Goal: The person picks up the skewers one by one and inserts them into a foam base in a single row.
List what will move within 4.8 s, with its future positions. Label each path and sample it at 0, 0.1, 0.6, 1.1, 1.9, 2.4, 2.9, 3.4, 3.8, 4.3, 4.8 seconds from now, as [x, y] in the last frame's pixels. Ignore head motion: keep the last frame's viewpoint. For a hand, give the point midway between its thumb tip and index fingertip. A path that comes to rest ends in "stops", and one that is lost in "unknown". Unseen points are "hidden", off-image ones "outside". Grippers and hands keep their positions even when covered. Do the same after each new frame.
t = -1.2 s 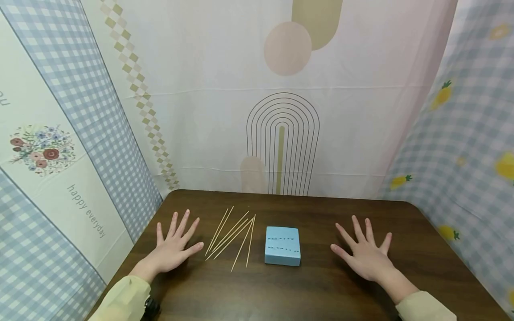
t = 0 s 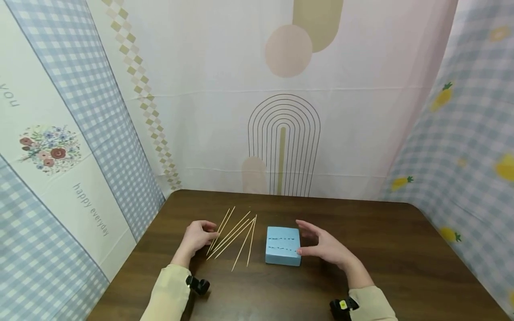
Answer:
thin wooden skewer: [218, 232] [218, 232] [218, 232] [218, 232] [218, 232] [218, 232] [215, 231] [215, 231] [212, 231] [208, 229] [213, 214]
left hand: [220, 231] [221, 232] [220, 235] [219, 234] [218, 233] [216, 231] [212, 232] [210, 232] [208, 232] [207, 232] [213, 221]

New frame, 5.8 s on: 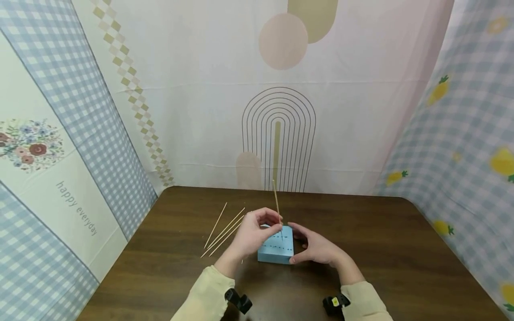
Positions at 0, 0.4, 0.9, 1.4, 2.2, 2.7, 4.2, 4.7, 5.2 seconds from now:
thin wooden skewer: [279, 212] [288, 221] [295, 226] [295, 227] [295, 230] stops
left hand: [284, 223] [292, 231] [297, 236] [297, 237] [297, 241] stops

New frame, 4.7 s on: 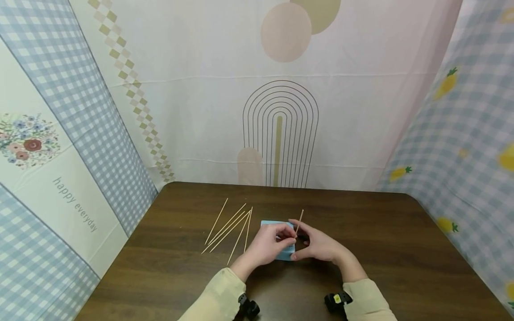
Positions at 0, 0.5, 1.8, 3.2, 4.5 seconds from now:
left hand: [298, 239] [298, 239] [297, 241] [242, 218] [217, 223]

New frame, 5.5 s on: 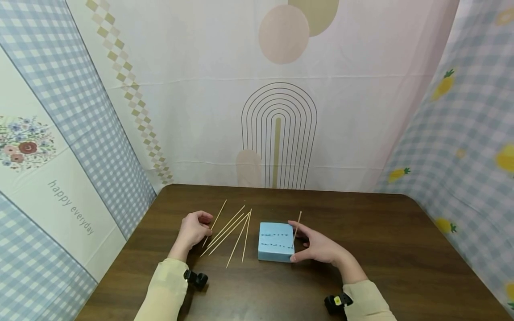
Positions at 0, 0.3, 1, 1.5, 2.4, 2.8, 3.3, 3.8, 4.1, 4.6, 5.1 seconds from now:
thin wooden skewer: [214, 223] [214, 221] [212, 218] [216, 211] [214, 203] [214, 199] [232, 202] [248, 204] [261, 202] [276, 215] [283, 218]
left hand: [213, 226] [213, 225] [210, 221] [217, 215] [220, 211] [223, 205] [239, 207] [256, 209] [269, 209] [282, 219] [290, 221]

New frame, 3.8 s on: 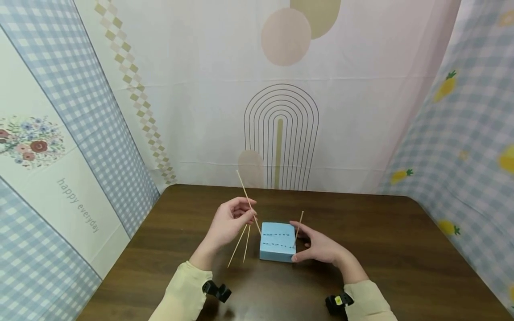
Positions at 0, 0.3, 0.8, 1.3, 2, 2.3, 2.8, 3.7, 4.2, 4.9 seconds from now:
thin wooden skewer: [250, 203] [262, 201] [277, 214] [284, 218] [286, 221] [287, 221] [288, 222] [289, 228] stops
left hand: [257, 209] [271, 208] [284, 218] [291, 221] [293, 224] [293, 224] [292, 228] [291, 236] stops

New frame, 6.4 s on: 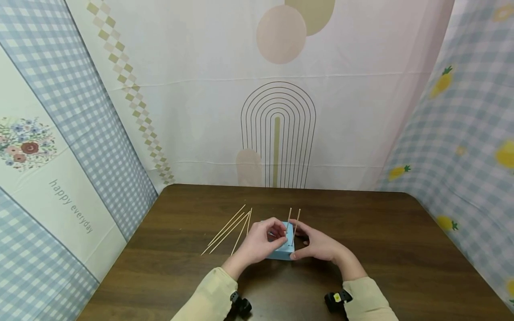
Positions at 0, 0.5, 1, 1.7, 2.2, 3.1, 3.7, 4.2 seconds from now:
left hand: [289, 235] [287, 238] [284, 237] [279, 231] [273, 226] [224, 223] [222, 228] [221, 228]

